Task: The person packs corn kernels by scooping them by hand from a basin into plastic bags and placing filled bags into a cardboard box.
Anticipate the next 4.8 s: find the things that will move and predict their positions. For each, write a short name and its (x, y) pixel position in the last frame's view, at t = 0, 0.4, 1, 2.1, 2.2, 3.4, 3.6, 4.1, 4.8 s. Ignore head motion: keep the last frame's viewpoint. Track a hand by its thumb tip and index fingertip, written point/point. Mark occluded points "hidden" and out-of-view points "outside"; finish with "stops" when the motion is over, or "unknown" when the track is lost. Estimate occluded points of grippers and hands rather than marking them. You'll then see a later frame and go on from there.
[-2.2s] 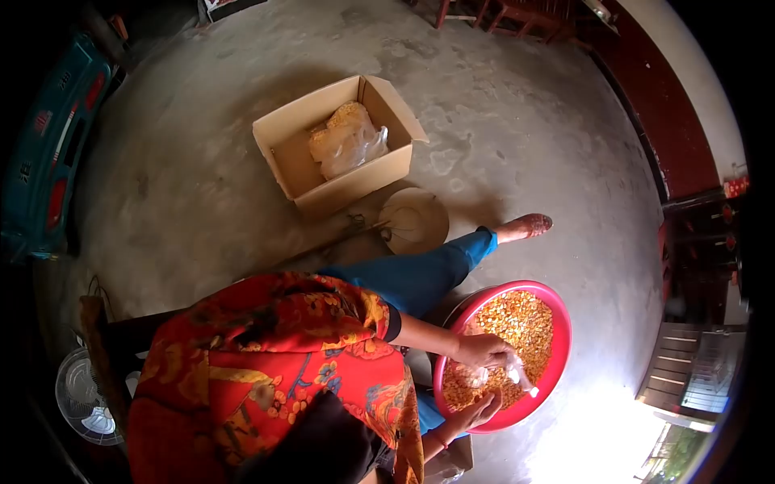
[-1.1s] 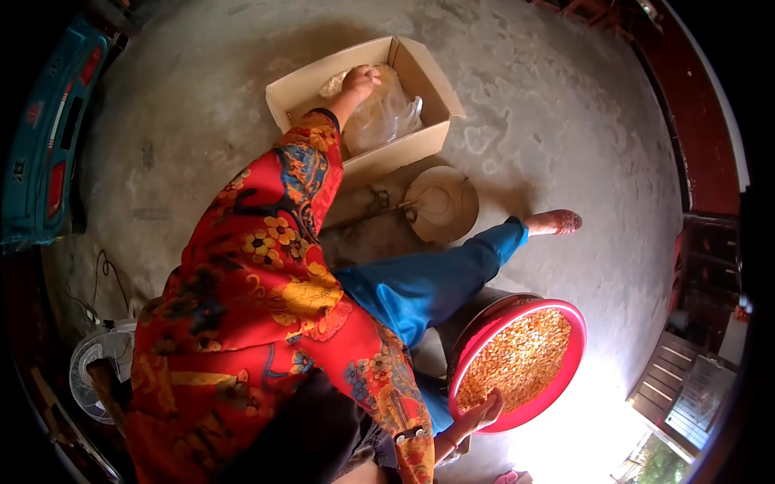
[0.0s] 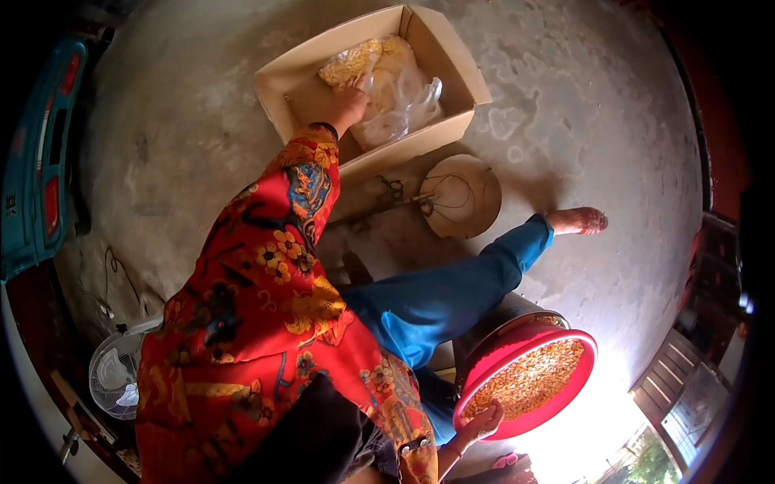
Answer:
clear plastic bag filled with corn: (369, 67) (366, 72) (379, 72) (399, 84) stops
thin clear plastic bag: hidden hidden hidden hidden hidden hidden (412, 436) (436, 464) (532, 394)
left hand: (357, 101)/(368, 98) (351, 99)/(349, 96) (345, 62)/(350, 58) (470, 145)/(479, 138) (521, 208)/(532, 201) (542, 357)/(545, 361) (542, 358)/(545, 361) (544, 358)/(547, 361) (537, 379)/(556, 363)
right hand: (495, 407)/(494, 402) (495, 406)/(492, 401) (494, 407)/(492, 402) (500, 408)/(501, 405) (497, 409)/(499, 408) (397, 414)/(400, 412) (398, 429)/(401, 431) (423, 472)/(426, 472) (503, 395)/(509, 392)

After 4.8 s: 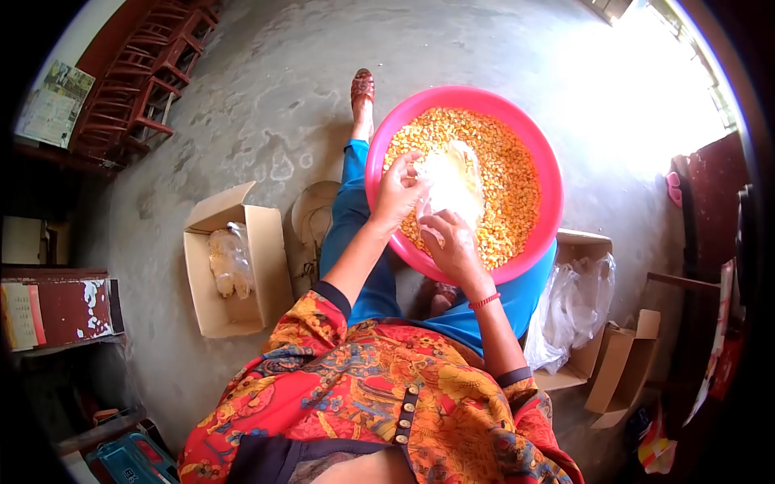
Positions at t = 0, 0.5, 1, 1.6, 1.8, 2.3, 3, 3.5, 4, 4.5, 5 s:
thin clear plastic bag: (451, 188) (443, 199) (442, 195) (437, 196) (441, 196) (444, 191) (466, 214) (443, 195) (441, 215) (449, 218) (459, 206)
left hand: (431, 181)/(421, 155) (419, 174)/(433, 164) (416, 169)/(423, 162) (409, 164)/(415, 157) (427, 178)/(418, 157) (446, 197)/(432, 163) (440, 200)/(430, 165) (384, 146)/(399, 142) (442, 193)/(438, 170) (429, 231)/(433, 194) (415, 188)/(416, 171)
right hand: (429, 230)/(424, 223) (454, 201)/(458, 188) (435, 231)/(438, 227) (464, 202)/(466, 189) (430, 216)/(434, 194) (436, 229)/(428, 202) (430, 230)/(429, 223) (460, 246)/(458, 235) (469, 212)/(473, 198) (491, 198)/(494, 194) (525, 198)/(519, 190)

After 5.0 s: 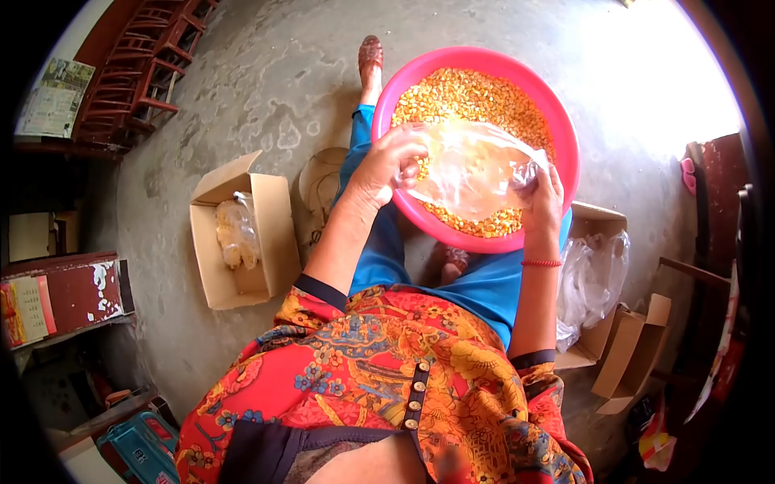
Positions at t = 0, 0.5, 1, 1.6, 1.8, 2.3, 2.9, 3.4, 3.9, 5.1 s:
thin clear plastic bag: (471, 168) (471, 159) (469, 181) (452, 196) (458, 195) (462, 184) (466, 194) (471, 197) (467, 194) (474, 190)
left hand: (423, 147)/(425, 130) (405, 121)/(415, 119) (442, 164)/(443, 155) (448, 180)/(449, 141) (436, 163)/(437, 163) (423, 140)/(432, 124) (445, 160)/(449, 147) (450, 166)/(448, 160) (446, 167)/(444, 154) (442, 165)/(448, 149)
right hand: (541, 164)/(535, 155) (540, 174)/(535, 161) (513, 188)/(525, 167) (462, 176)/(470, 182) (477, 159)/(480, 150) (457, 197)/(455, 175) (472, 169)/(466, 144) (460, 130)/(456, 119) (435, 110)/(438, 107) (508, 113)/(513, 100)

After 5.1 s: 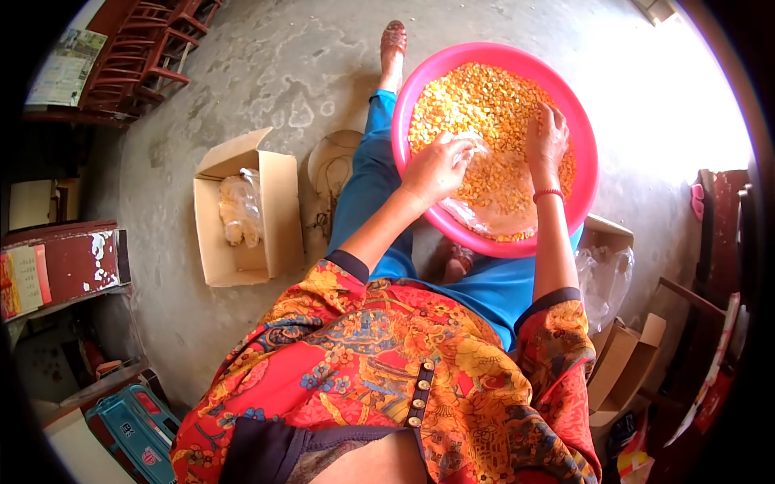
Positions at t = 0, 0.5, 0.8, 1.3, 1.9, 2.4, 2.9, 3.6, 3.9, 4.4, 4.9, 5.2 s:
right hand: (534, 117)/(539, 104) (527, 121)/(530, 123) (562, 117)/(551, 116) (473, 150)/(464, 156) (493, 124)/(507, 111) (520, 120)/(521, 123) (492, 155)/(478, 150) (510, 136)/(516, 124) (511, 135)/(518, 136) (553, 126)/(546, 134) (473, 166)/(475, 165) (503, 85)/(499, 76)

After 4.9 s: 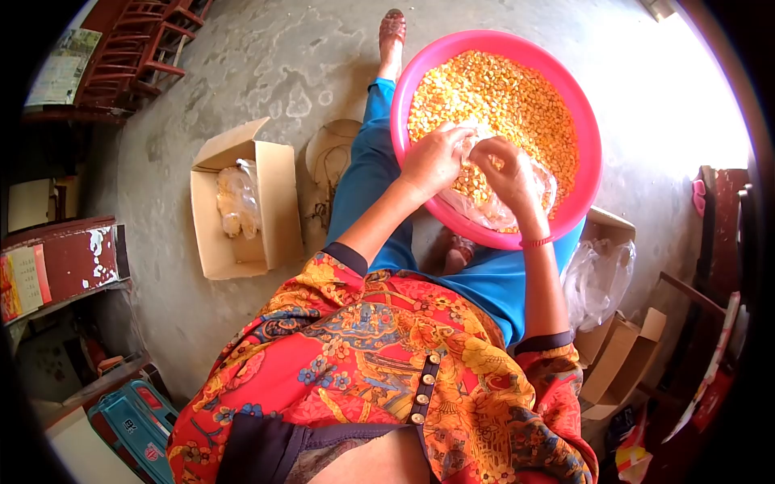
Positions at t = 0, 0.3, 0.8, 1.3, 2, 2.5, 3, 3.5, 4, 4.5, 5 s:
left hand: (460, 152)/(472, 134) (463, 150)/(471, 136) (465, 149)/(474, 138) (463, 151)/(473, 137) (464, 151)/(471, 138) (463, 146)/(474, 124) (453, 142)/(469, 115) stops
right hand: (475, 155)/(476, 154) (505, 74)/(501, 64) (525, 110)/(527, 104) (532, 111)/(522, 116) (534, 112)/(532, 105) (523, 120)/(527, 116) (559, 111)/(548, 110) (491, 126)/(484, 129) (530, 124)/(534, 117) (564, 116)/(554, 114) (495, 154)/(497, 142)

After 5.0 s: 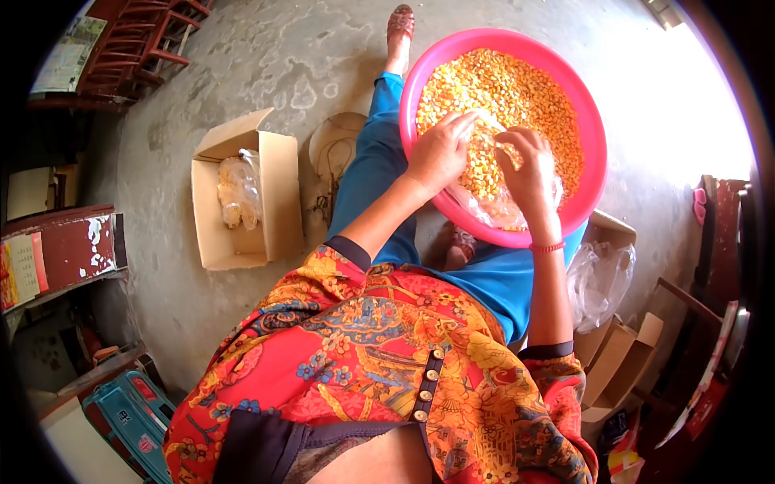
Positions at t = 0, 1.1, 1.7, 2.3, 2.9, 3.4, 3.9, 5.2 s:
right hand: (503, 151)/(505, 139) (558, 172)/(560, 172) (537, 157)/(535, 144) (524, 89)/(530, 80) (557, 89)/(545, 96) (500, 122)/(492, 123) (503, 104)/(503, 96) (521, 104)/(518, 101)

